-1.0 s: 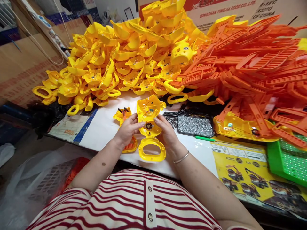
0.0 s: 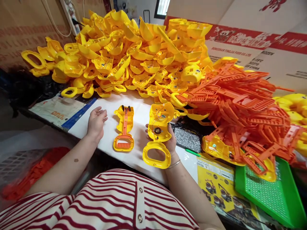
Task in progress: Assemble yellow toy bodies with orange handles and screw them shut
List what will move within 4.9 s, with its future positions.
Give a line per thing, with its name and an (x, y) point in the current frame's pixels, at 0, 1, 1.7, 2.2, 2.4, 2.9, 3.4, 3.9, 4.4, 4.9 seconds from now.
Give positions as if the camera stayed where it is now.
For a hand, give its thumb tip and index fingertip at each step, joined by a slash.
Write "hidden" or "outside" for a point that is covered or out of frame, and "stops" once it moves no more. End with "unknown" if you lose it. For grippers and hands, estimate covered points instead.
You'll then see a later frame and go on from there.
yellow toy shell half with speaker: (159, 130) (150, 122) (153, 128) (152, 130) (151, 130) (151, 129) (151, 127) (152, 121) (142, 126) (135, 126)
yellow toy shell half with orange handle insert: (125, 127) (133, 126) (136, 132) (139, 130) (140, 130) (141, 131) (142, 130) (144, 122) (132, 119) (127, 117)
left hand: (108, 111)/(102, 107) (125, 117)/(129, 117) (137, 118)/(139, 117) (144, 116)/(142, 116) (144, 117)/(141, 114) (146, 119)/(139, 112) (147, 119)/(139, 113) (145, 124)/(144, 110) (123, 115)/(141, 115) (118, 115)/(136, 116)
right hand: (168, 123)/(153, 122) (160, 112)/(150, 113) (156, 123)/(155, 119) (153, 125)/(152, 119) (152, 125)/(152, 119) (150, 125)/(151, 119) (146, 127)/(149, 119) (143, 130)/(154, 113) (136, 138)/(153, 117) (132, 137)/(147, 115)

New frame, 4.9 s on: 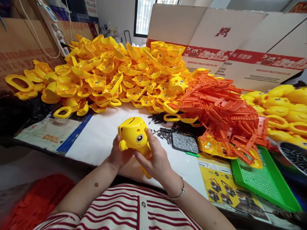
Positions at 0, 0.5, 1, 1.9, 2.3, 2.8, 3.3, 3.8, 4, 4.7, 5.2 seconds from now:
yellow toy shell half with speaker: (138, 139) (133, 138) (131, 140) (131, 139) (129, 142) (126, 142) (134, 146) (142, 149) (143, 145) (147, 141) (141, 157)
yellow toy shell half with orange handle insert: (128, 130) (122, 129) (121, 130) (120, 130) (117, 131) (115, 131) (124, 136) (129, 140) (131, 137) (134, 133) (136, 142)
left hand: (120, 131)/(136, 128) (113, 129)/(133, 125) (116, 128)/(134, 127) (114, 130)/(130, 129) (107, 135)/(126, 132) (104, 135)/(124, 130) unknown
right hand: (136, 151)/(148, 127) (132, 150)/(145, 123) (132, 151)/(143, 125) (131, 150)/(142, 125) (129, 154)/(142, 127) (128, 155)/(141, 128) (134, 156)/(148, 129) (141, 158)/(154, 134) (142, 156)/(157, 133) (147, 150)/(160, 130) (142, 175)/(146, 135)

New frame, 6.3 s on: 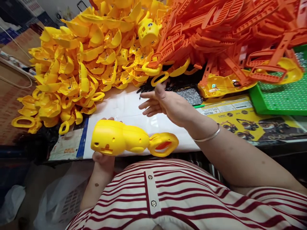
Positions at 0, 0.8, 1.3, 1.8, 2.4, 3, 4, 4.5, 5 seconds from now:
yellow toy shell half with speaker: (128, 141) (133, 133) (155, 120) (149, 120) (159, 106) (169, 99) (89, 132) (90, 135) (93, 135)
yellow toy shell half with orange handle insert: (126, 128) (122, 124) (146, 106) (139, 105) (147, 96) (156, 90) (85, 118) (85, 122) (91, 124)
left hand: (100, 151)/(102, 120) (127, 147)/(118, 115) (147, 139)/(135, 111) (132, 117)/(136, 127) (160, 127)/(157, 120) (162, 131)/(157, 132) (121, 133)/(124, 122) (124, 133)/(133, 125) (117, 130)/(129, 120)
right hand: (144, 98)/(131, 106) (133, 151)/(124, 112) (169, 124)/(154, 98) (167, 109)/(143, 104) (174, 89)/(151, 88) (198, 77)/(163, 73) (133, 133)/(130, 120) (139, 138)/(131, 129) (136, 138)/(133, 128)

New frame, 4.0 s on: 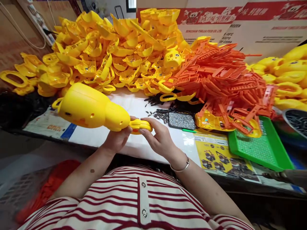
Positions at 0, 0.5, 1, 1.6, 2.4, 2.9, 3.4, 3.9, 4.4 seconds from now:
yellow toy shell half with speaker: (100, 114) (101, 116) (104, 118) (140, 131) (149, 132) (150, 133) (149, 137) stops
yellow toy shell half with orange handle insert: (102, 100) (103, 104) (107, 107) hidden hidden hidden hidden hidden hidden
small screw: hidden hidden hidden hidden hidden (182, 117) (160, 132) stops
left hand: (131, 126)/(133, 119) (134, 127)/(139, 124) (127, 123)/(137, 119) (135, 134)/(126, 116) (146, 132)/(133, 117) (144, 136)/(131, 120) (144, 139)/(134, 122) (144, 141)/(135, 123) (145, 142)/(136, 123)
right hand: (141, 130)/(139, 119) (143, 137)/(141, 126) (141, 136)/(140, 127) (157, 136)/(157, 138) (185, 118)/(182, 117) (182, 118)/(178, 118) (158, 131)/(161, 134) (158, 130)/(161, 134) (158, 133)/(162, 135)

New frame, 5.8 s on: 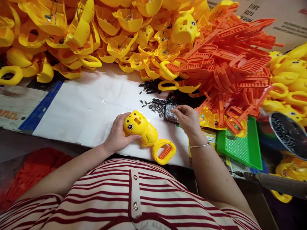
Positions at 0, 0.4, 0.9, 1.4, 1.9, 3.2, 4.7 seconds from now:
yellow toy shell half with speaker: (144, 130) (144, 130) (145, 129) (146, 130) (149, 133) (138, 122) (144, 123)
small screw: (171, 111) (141, 119) hidden hidden hidden hidden hidden
small screw: hidden hidden hidden (157, 108) (133, 116) hidden hidden
right hand: (169, 110)/(172, 113) (140, 119)/(146, 117) unknown

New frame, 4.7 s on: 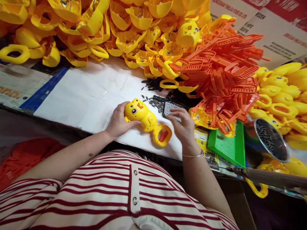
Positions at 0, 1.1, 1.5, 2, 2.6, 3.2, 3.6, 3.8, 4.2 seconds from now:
small screw: hidden hidden (179, 111) (168, 123) hidden hidden hidden hidden hidden
small screw: hidden hidden hidden hidden hidden (176, 112) (157, 140) (156, 140) hidden
left hand: (139, 122)/(129, 103) (136, 123)/(126, 103) (137, 122)/(126, 104) (136, 123)/(126, 103) (136, 123)/(126, 103) (136, 123)/(127, 103) (137, 123)/(127, 102) (136, 123)/(127, 102) (142, 121)/(137, 100)

